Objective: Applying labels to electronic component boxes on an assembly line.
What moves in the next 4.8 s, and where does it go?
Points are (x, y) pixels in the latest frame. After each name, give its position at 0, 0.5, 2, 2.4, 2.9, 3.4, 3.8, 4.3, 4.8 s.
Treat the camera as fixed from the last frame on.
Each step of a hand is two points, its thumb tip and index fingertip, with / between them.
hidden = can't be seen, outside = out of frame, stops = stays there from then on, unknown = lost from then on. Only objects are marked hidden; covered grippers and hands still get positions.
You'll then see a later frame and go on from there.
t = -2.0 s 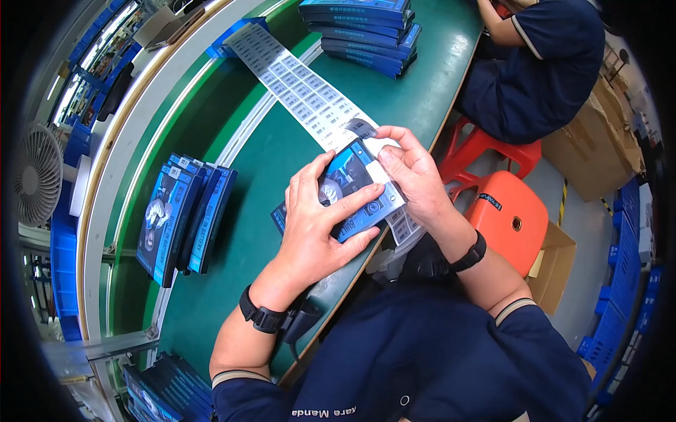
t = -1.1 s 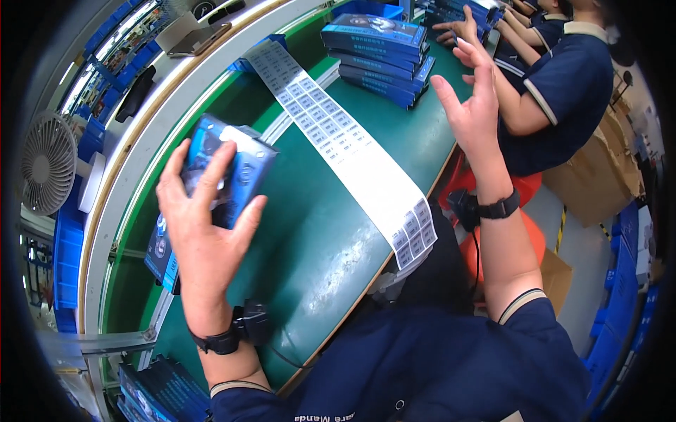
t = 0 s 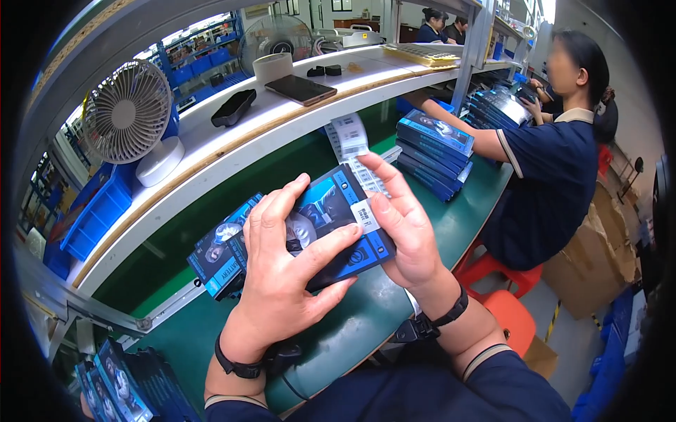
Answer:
blue battery box: (322, 230) (348, 251) (204, 280) (170, 336) (167, 359) (161, 371) (161, 371) hidden hidden
short stack of blue boxes: (227, 251) (227, 251) (212, 321) (164, 380) (148, 401) (167, 382) (197, 385) hidden hidden
small white label: (364, 216) (424, 237) hidden (214, 369) hidden hidden hidden hidden hidden
left hand: (336, 277)/(354, 232) (387, 296)/(409, 256) (244, 313)/(229, 273) (243, 379)/(200, 349) (201, 399)/(185, 387) outside (300, 381)/(309, 369) (367, 221)/(369, 205) (381, 144)/(377, 153)
right hand: (378, 193)/(362, 153) (401, 226)/(351, 207) (253, 250)/(247, 246) (233, 351)/(224, 338) (195, 326)/(204, 306) (173, 360)/(176, 321) (269, 339)/(263, 280) (457, 212)/(468, 200) (467, 188)/(467, 185)

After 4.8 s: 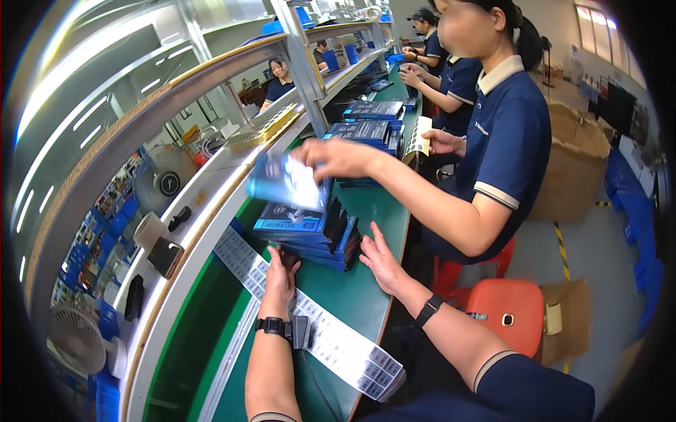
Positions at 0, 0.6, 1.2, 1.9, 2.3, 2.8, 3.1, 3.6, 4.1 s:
tall stack of blue boxes: (308, 232) (312, 255) (282, 330) (279, 346) (278, 332) (294, 320) (297, 323) (287, 323) (283, 330)
blue battery box: (287, 181) (305, 217) (278, 302) (269, 324) (265, 319) (278, 314) (275, 315) (266, 314) (258, 320)
left hand: (266, 244)/(278, 245) (267, 277)/(286, 270) (247, 347)/(263, 343) (245, 365)/(260, 362) (253, 366)/(262, 363) (279, 366)/(276, 357) (277, 368)/(272, 358) (270, 362)/(268, 352) (267, 371)/(265, 361)
right hand: (364, 237)/(373, 224) (359, 237)/(368, 223) (339, 302)/(330, 288) (334, 330)/(331, 298) (331, 346)/(326, 305) (327, 356)/(320, 313) (328, 360)/(322, 315) (325, 352)/(321, 312) (325, 354)/(317, 308)

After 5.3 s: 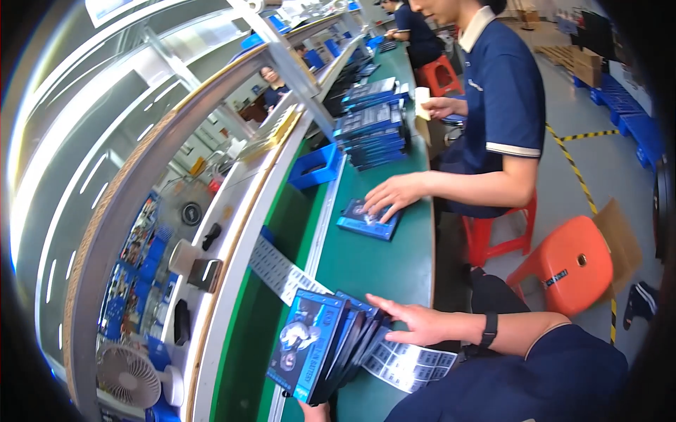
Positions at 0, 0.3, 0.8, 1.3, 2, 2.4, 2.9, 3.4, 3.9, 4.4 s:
tall stack of blue boxes: (330, 346) (333, 343) (333, 348) (335, 344) (347, 326) stops
blue battery box: (304, 343) (309, 341) (313, 345) (312, 341) (328, 323) (325, 322) (321, 322) (320, 325) (318, 326) (334, 344)
small white label: hidden hidden hidden (362, 283) (379, 263) (374, 252) (358, 277) (352, 279) (351, 283) (352, 321)
left hand: (309, 417)/(305, 409) outside (321, 419)/(318, 413) (315, 379)/(313, 372) (314, 357)/(311, 347) (330, 353)/(279, 318) (366, 350)/(324, 303) (366, 332)/(329, 295) (364, 332)/(343, 290) (391, 362)/(365, 333)
right hand: (385, 340)/(366, 297) (386, 338)/(369, 295) (387, 343)/(370, 295) (397, 350)/(373, 297) (410, 331)/(390, 274) (389, 273)/(380, 247) (360, 265)/(367, 257) (350, 270)/(356, 261) (349, 275)/(357, 268) (344, 300)/(323, 275)

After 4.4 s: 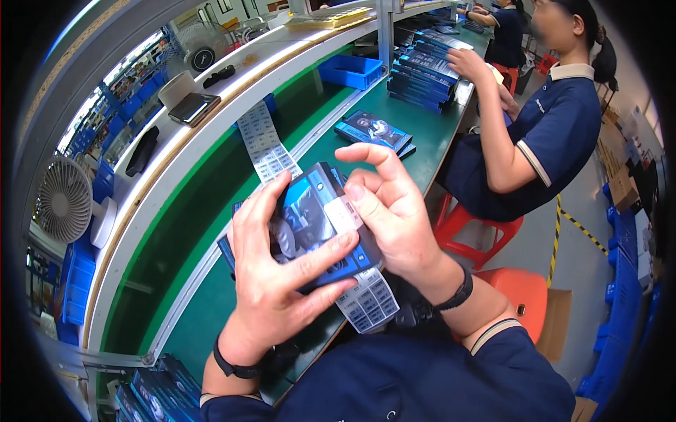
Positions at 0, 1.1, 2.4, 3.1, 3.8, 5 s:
blue battery box: (312, 230) (213, 294) stops
long white label strip: (359, 290) (359, 290) (380, 269) (396, 179) (368, 201) (339, 196)
left hand: (352, 282)/(351, 234) (224, 266)/(212, 239) (363, 262)/(377, 236) (381, 283)/(398, 249) (392, 255)/(393, 240) (394, 232)/(395, 233)
right hand: (349, 187)/(341, 150) (399, 282)/(399, 280) (403, 265)/(400, 252) (455, 233)/(456, 224) (417, 250)/(418, 237) (446, 214)/(451, 210)

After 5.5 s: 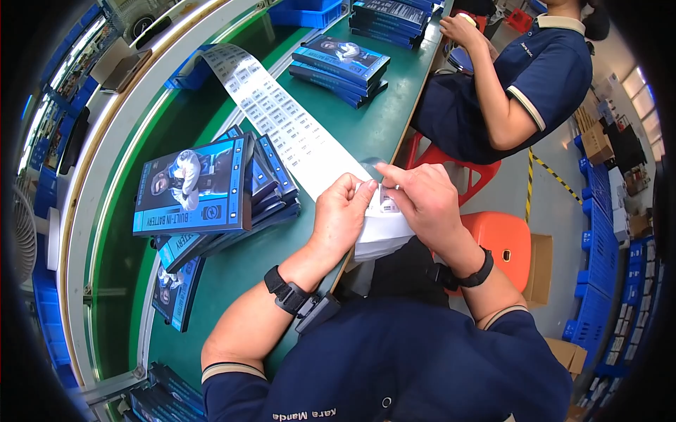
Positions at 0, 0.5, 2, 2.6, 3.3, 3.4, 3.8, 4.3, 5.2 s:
tall stack of blue boxes: (227, 200) (227, 200) (227, 200) (231, 197) (261, 190) stops
blue battery box: (193, 187) (193, 187) (193, 187) (193, 187) (241, 169) (240, 170) (241, 169) (247, 167) (121, 250)
long white label strip: (301, 142) (300, 140) (339, 173) stops
small white label: hidden hidden (402, 148) (384, 153) (302, 121) (297, 123) (294, 125) (292, 129) (130, 237)
small white label: hidden hidden (402, 80) (380, 83) (290, 64) (285, 65) (281, 69) (263, 72) (212, 86)
small white label: (372, 167) (374, 165) (416, 61) (390, 67) (273, 43) (267, 47) (260, 57) (263, 57) outside
left hand: (371, 184)/(369, 192) (377, 183)/(373, 195) (157, 305)/(171, 289) (192, 266)/(201, 242) (275, 211)/(249, 137) (289, 202)/(261, 127) (291, 200)/(262, 127) (289, 204)/(281, 143) (166, 261)/(91, 207)
right hand: (392, 192)/(381, 163) (393, 189)/(386, 164) (418, 128)/(433, 78) (398, 139)/(411, 76) (309, 102)/(300, 39) (305, 102)/(293, 43) (304, 102)/(286, 55) (303, 104)/(291, 48) (275, 149)/(317, 3)

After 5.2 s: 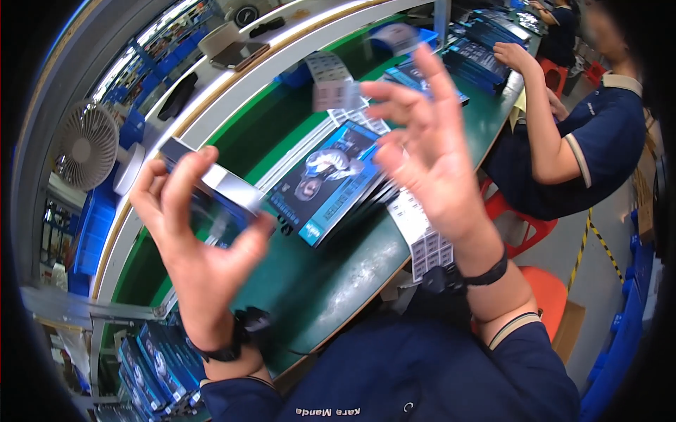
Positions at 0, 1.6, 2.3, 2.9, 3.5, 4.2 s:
blue battery box: (211, 195) (234, 241) (234, 241) (234, 241) hidden hidden
blue battery box: (325, 179) (342, 170) (343, 177) (357, 206) (240, 233) (229, 240)
small white label: (336, 95) (374, 140) (377, 148) (370, 190) hidden hidden
small white label: (393, 38) (366, 66) (378, 66) (307, 114) (386, 142) (385, 153)
left hand: (252, 216)/(205, 151) (363, 207)/(347, 146) (360, 217)/(372, 166) (372, 256)/(357, 174) (252, 236)/(244, 206) (365, 205)/(377, 155)
right hand: (375, 154)/(421, 50) (384, 122)/(385, 74) (382, 127)/(393, 82) (343, 184)/(330, 126) (390, 128)/(397, 127) (388, 139)/(396, 136)

